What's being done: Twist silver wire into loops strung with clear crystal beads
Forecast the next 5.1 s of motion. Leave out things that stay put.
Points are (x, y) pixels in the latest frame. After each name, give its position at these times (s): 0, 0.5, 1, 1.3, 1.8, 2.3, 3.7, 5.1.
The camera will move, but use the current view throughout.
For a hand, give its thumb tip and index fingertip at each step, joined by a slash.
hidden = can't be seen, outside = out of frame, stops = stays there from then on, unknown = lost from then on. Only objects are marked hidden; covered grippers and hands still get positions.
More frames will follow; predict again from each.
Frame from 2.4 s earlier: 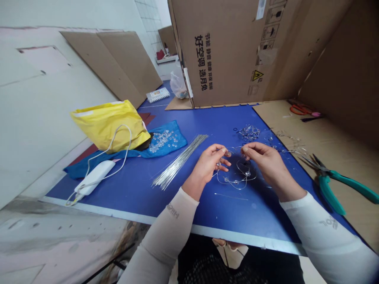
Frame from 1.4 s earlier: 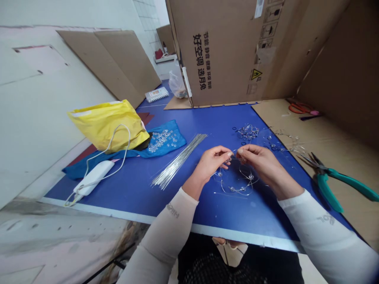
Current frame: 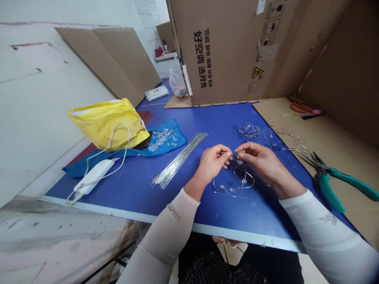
silver wire loop with clear crystal beads: (235, 174) (235, 173) (235, 174) (235, 174) (234, 174) (233, 173) (236, 173) (229, 159)
left hand: (231, 153)/(232, 154) (232, 153)/(231, 154) (231, 153)/(231, 154) (231, 154)/(231, 155) (230, 153)/(230, 154) (230, 152)/(230, 153) (230, 154)/(232, 154) (217, 141)/(220, 144)

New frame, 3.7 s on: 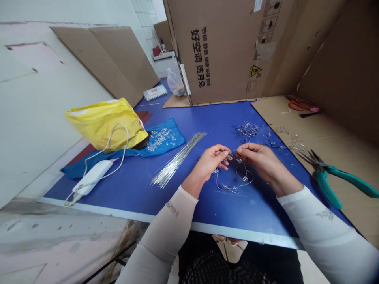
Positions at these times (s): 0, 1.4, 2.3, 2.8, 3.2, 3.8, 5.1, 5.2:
silver wire loop with clear crystal beads: (235, 171) (227, 158) (225, 149) (233, 121) (245, 117) (248, 136) (236, 116) (238, 117)
left hand: (229, 152)/(230, 153) (215, 140)/(219, 142) (213, 136)/(216, 140) (226, 121)/(219, 113) (221, 99)/(221, 94) (237, 113)/(242, 115) (228, 96)/(226, 108) (227, 95)/(229, 106)
right hand: (235, 150)/(238, 154) (236, 148)/(235, 145) (246, 139)/(241, 141) (250, 100)/(235, 116) (252, 93)/(242, 99) (259, 117)/(252, 127) (260, 100)/(260, 107) (261, 98)/(260, 106)

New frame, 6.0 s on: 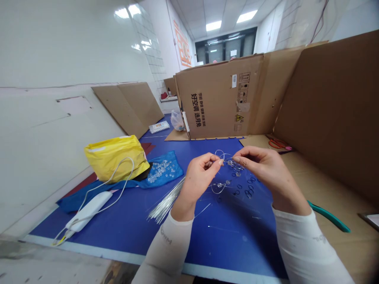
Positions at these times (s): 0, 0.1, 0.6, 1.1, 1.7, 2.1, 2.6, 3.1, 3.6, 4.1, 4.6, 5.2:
silver wire loop with clear crystal beads: (224, 171) (225, 171) (226, 168) (224, 166) (223, 167) (223, 169) (223, 168) (230, 163) (235, 160) (232, 160) (229, 158) (221, 170)
left hand: (223, 160)/(221, 166) (223, 160)/(223, 166) (217, 156)/(223, 162) (217, 161)/(218, 159) (220, 162)/(222, 159) (221, 161)/(223, 161) (220, 160)/(221, 165) (216, 156)/(220, 157) (216, 156)/(220, 156) (221, 158)/(225, 168) (214, 155)/(216, 158) (217, 156)/(223, 161)
right hand: (233, 157)/(233, 161) (234, 157)/(234, 160) (238, 154)/(238, 157) (237, 154)/(237, 156) (233, 155)/(231, 155) (228, 158)/(226, 160) (228, 158)/(226, 163) (239, 148)/(241, 151) (242, 144)/(244, 147) (239, 150)/(240, 150) (238, 149)/(240, 145) (229, 159)/(227, 156)

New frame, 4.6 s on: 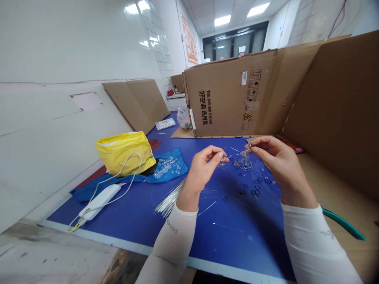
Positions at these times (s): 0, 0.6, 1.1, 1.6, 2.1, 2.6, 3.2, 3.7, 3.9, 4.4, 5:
silver wire loop with clear crystal beads: (239, 156) (231, 168) (233, 163) (233, 174) (231, 174) (231, 169) (232, 164) (239, 164) (237, 161) (226, 155) (223, 152)
left hand: (224, 153)/(226, 156) (227, 153)/(233, 159) (228, 156)/(225, 155) (227, 156)/(226, 159) (228, 158)/(227, 160) (225, 153)/(222, 157) (227, 156)/(224, 157) (232, 160)/(229, 157) (223, 154)/(221, 154) (219, 144)/(227, 148) (225, 154)/(226, 149)
right hand: (249, 148)/(251, 144) (239, 157)/(237, 154) (242, 151)/(241, 147) (239, 156)/(238, 154) (236, 156)/(237, 159) (239, 152)/(240, 154) (240, 154)/(239, 153) (243, 155)/(243, 155) (246, 151)/(246, 150) (237, 160)/(236, 157) (235, 158)/(232, 159)

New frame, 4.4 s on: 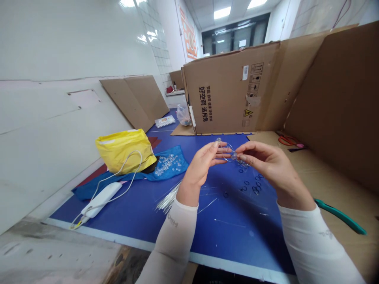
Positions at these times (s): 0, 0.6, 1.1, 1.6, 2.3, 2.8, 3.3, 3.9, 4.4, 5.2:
silver wire loop with clear crystal beads: (227, 151) (224, 149) (235, 150) (236, 152) (234, 153) (235, 152) (234, 152) (231, 158) (230, 165) (226, 154)
left hand: (220, 141)/(227, 145) (226, 150)/(227, 145) (229, 154)/(231, 150) (227, 150)/(226, 151) (228, 151)/(225, 155) (230, 152)/(225, 156) (225, 149)/(223, 154) (225, 149)/(225, 148) (226, 149)/(221, 151) (223, 149)/(221, 151)
right hand: (238, 156)/(237, 154) (236, 155)/(233, 156) (237, 152)/(233, 150) (237, 152)/(238, 156) (237, 151)/(239, 156) (237, 151)/(239, 156) (239, 152)/(238, 149) (235, 157)/(231, 156) (231, 160)/(228, 161) (228, 159)/(225, 158)

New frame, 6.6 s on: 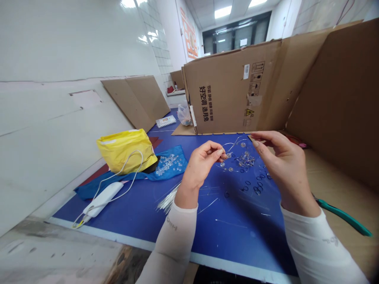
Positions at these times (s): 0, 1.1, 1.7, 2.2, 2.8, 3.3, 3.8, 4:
silver wire loop with clear crystal beads: (236, 154) (239, 164) (242, 163) (240, 161) (236, 159) (231, 164) (231, 168) (231, 169)
left hand: (224, 150)/(223, 152) (230, 156)/(228, 152) (231, 160)/(228, 151) (231, 158)/(230, 152) (228, 157)/(227, 152) (226, 156)/(225, 152) (231, 162)/(228, 157) (231, 161)/(228, 156)
right hand: (254, 142)/(250, 135) (247, 146)/(245, 144) (253, 142)/(251, 140) (250, 142)/(249, 140) (247, 147)/(245, 143) (238, 156)/(235, 153) (237, 157)/(239, 160) (236, 155)/(237, 159)

